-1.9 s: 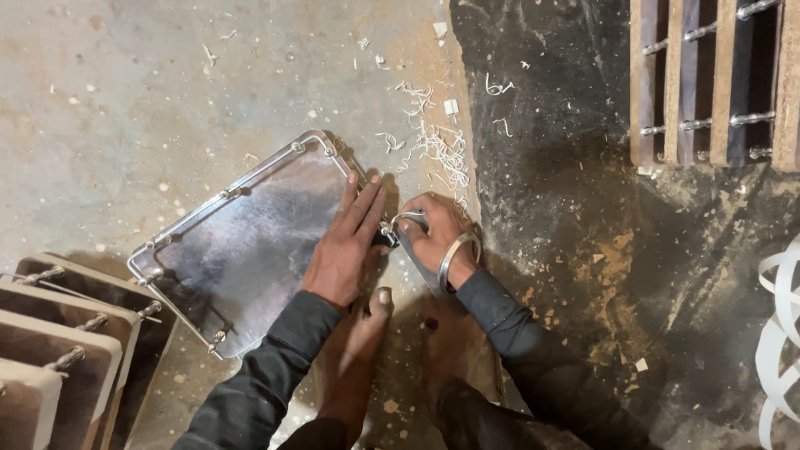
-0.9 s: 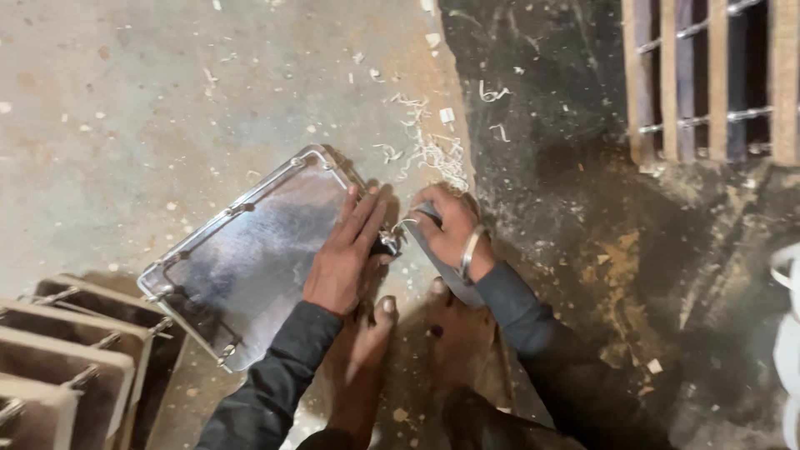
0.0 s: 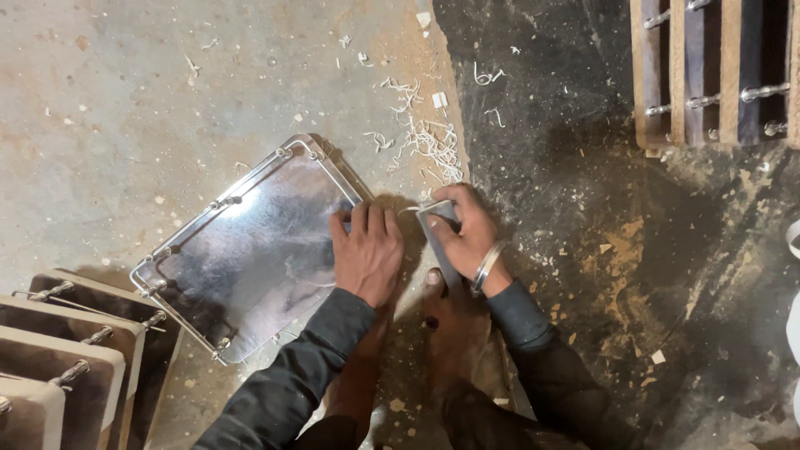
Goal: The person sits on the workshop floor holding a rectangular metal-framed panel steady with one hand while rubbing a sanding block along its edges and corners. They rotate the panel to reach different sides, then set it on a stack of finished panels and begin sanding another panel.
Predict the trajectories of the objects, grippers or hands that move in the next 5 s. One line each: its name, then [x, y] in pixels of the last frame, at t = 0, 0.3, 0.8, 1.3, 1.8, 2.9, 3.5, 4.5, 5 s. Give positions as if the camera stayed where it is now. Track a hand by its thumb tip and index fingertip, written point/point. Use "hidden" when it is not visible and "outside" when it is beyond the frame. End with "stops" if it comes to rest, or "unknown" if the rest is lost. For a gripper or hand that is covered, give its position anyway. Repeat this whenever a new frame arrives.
flat grey metal scraper blade: [446, 252] [445, 260] [426, 268] [437, 257] [430, 245] [430, 238] [399, 195] [389, 142] [401, 135]
left hand: [389, 238]/[384, 217] [385, 224]/[384, 200] [338, 174]/[320, 174] [365, 197]/[350, 199] [369, 197]/[360, 198] [361, 201]/[342, 226] [369, 219]/[367, 227] [392, 222]/[375, 227] [393, 226]/[374, 231]
right hand: [427, 214]/[433, 189] [418, 223]/[421, 193] [396, 226]/[399, 210] [395, 219]/[399, 205] [391, 213]/[395, 196] [393, 213]/[397, 199] [359, 181]/[353, 164] [344, 168]/[329, 143] [348, 168]/[343, 144]

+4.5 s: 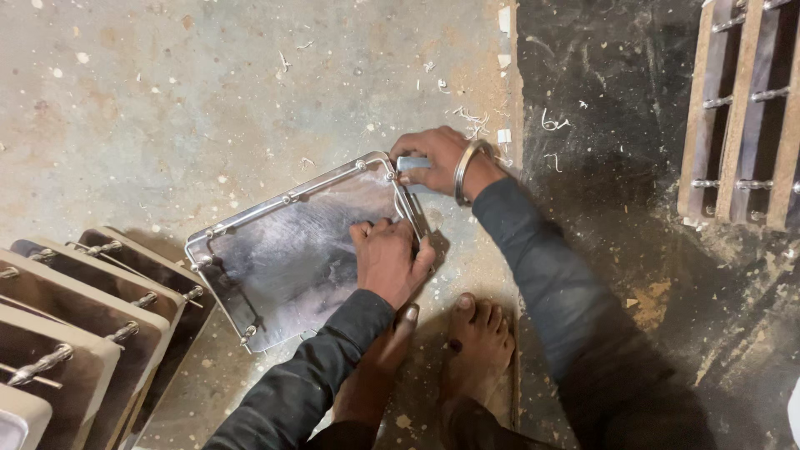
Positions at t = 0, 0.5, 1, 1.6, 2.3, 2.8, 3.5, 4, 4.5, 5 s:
flat grey metal scraper blade: [444, 165] [455, 160] [447, 183] [449, 165] [451, 159] [447, 208] [436, 229] [442, 233] [440, 229] [439, 226]
left hand: [432, 241]/[414, 243] [432, 244]/[412, 246] [433, 250]/[415, 250] [432, 253]/[414, 254] [431, 254]/[413, 257] [432, 254]/[415, 257] [396, 217]/[374, 193] [387, 217]/[378, 190] [390, 206]/[384, 203] [389, 208]/[390, 208]
right hand: [396, 181]/[387, 155] [399, 182]/[397, 158] [405, 187]/[405, 161] [408, 184]/[404, 164] [405, 194]/[400, 170] [411, 190]/[420, 175] [417, 193]/[431, 179] [428, 202]/[439, 189] [424, 198]/[435, 184] [420, 191]/[431, 177]

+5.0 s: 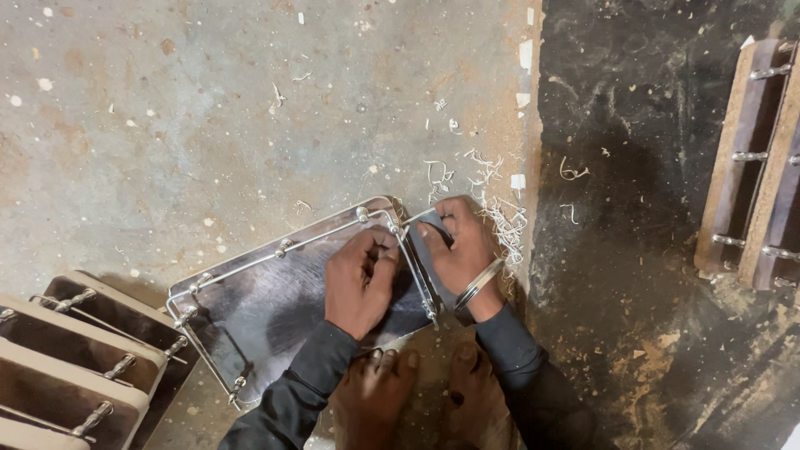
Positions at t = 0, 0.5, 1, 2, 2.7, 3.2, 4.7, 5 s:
glossy dark rectangular panel with metal rail: [304, 301] [307, 302] [307, 303] [307, 302] [307, 302] [311, 305] [321, 196] [317, 193]
flat grey metal scraper blade: [441, 264] [430, 247] [442, 269] [440, 250] [447, 241] [433, 188] [448, 316] [452, 295]
left hand: [390, 250]/[391, 248] [423, 260]/[413, 256] [423, 257]/[409, 261] [421, 259]/[409, 258] [423, 262]/[415, 254] [426, 265]/[416, 254] [410, 314]/[402, 289] [418, 309]/[409, 297]
right hand: [423, 225]/[435, 210] [418, 202]/[427, 193] [427, 230]/[438, 214] [417, 210]/[427, 197] [412, 214]/[422, 201] [389, 199]/[389, 180] [437, 284]/[438, 270] [441, 272]/[434, 262]

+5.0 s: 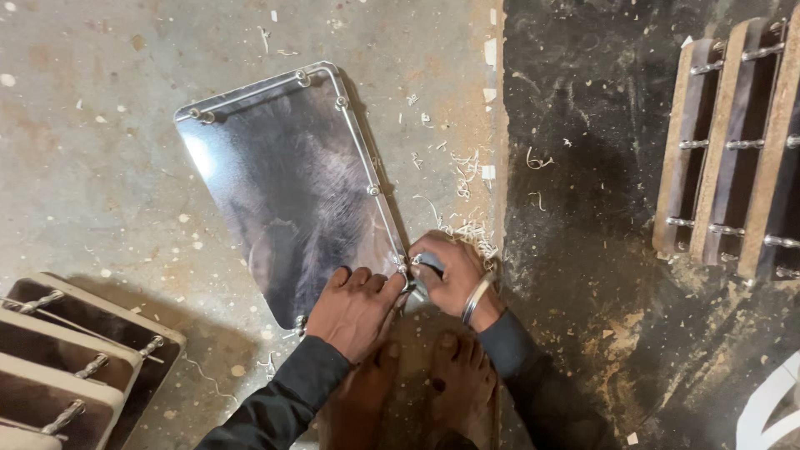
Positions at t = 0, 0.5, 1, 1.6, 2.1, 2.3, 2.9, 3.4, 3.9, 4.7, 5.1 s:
flat grey metal scraper blade: [431, 288] [439, 264] [438, 309] [478, 276] [429, 294] [428, 296] [424, 288] [431, 281] [439, 270] [430, 253] [439, 267]
left hand: [398, 301]/[388, 290] [399, 303]/[392, 287] [397, 301]/[387, 285] [394, 309]/[387, 282] [393, 311]/[386, 277] [393, 310]/[389, 273] [388, 316]/[391, 287] [391, 316]/[394, 277] [390, 322]/[394, 281] [391, 322]/[395, 281] [396, 320]/[393, 285]
right hand: [420, 265]/[412, 256] [416, 253]/[409, 240] [424, 282]/[420, 267] [452, 244]/[464, 234] [419, 270]/[422, 255] [424, 270]/[418, 252] [424, 260]/[413, 244] [413, 266]/[412, 248] [414, 260]/[410, 238] [400, 225]/[397, 207] [404, 242]/[399, 224]

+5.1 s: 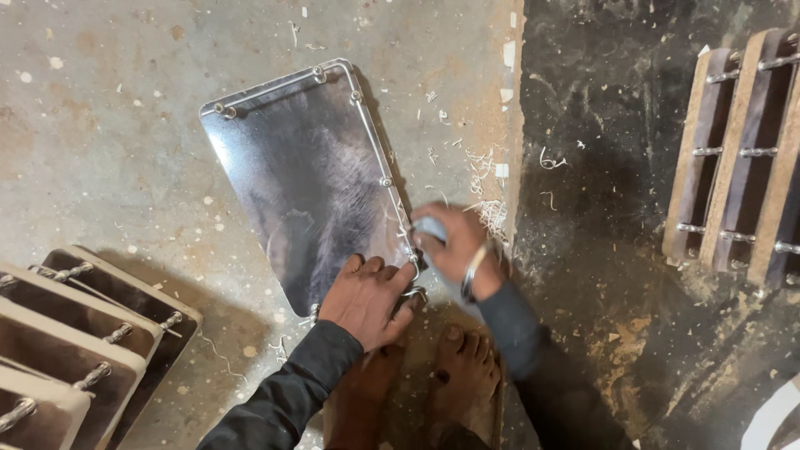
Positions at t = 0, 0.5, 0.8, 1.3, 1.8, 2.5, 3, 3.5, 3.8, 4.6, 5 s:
glossy dark rectangular panel with metal rail: [309, 186] [309, 188] [310, 189] [310, 188] [311, 190] [311, 189] [309, 187] [308, 190] [310, 190] [320, 206] [321, 209]
flat grey metal scraper blade: [449, 262] [431, 228] [432, 229] [434, 227] [433, 228] [428, 226] [424, 225] [427, 225] [419, 205] [450, 278] [427, 276]
left hand: [404, 312]/[403, 278] [408, 313]/[407, 277] [408, 315]/[406, 280] [407, 317]/[407, 277] [402, 317]/[406, 278] [405, 319]/[407, 276] [403, 318]/[404, 278] [403, 317]/[409, 274] [408, 322]/[410, 277] [377, 335]/[370, 317] [380, 309]/[362, 282]
right hand: [416, 236]/[412, 219] [405, 194]/[403, 175] [407, 194]/[401, 174] [407, 190]/[400, 173] [406, 191]/[403, 176] [406, 188]/[402, 174] [403, 184]/[400, 170] [402, 185]/[399, 170] [395, 167]/[391, 154] [429, 239]/[428, 223] [397, 252]/[408, 217]

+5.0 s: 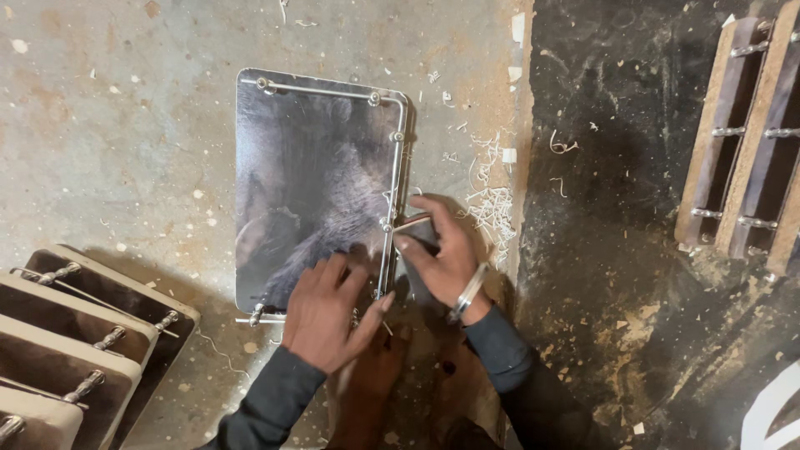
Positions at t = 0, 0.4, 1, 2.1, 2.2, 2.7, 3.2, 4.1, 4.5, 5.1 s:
glossy dark rectangular panel with metal rail: [319, 199] [319, 197] [320, 200] [319, 199] [320, 202] [318, 200] [305, 224] stops
flat grey metal scraper blade: [430, 266] [480, 275] [415, 274] [424, 206] [422, 205] [426, 193] [408, 256] [403, 265] [402, 264] [410, 258]
left hand: [383, 302]/[363, 274] [387, 266]/[374, 250] [385, 267]/[377, 269] [388, 272]/[383, 271] [389, 269]/[383, 270] [389, 273]/[384, 273] [349, 313]/[348, 302] [377, 261]/[370, 256] stops
right hand: [398, 242]/[410, 205] [455, 232]/[457, 209] [399, 246]/[402, 238] [406, 155]/[408, 139] [410, 171]/[415, 154] [412, 150]/[417, 132] [406, 216]/[411, 202] [413, 215]/[411, 199] [414, 215]/[412, 203] [415, 209]/[414, 197]

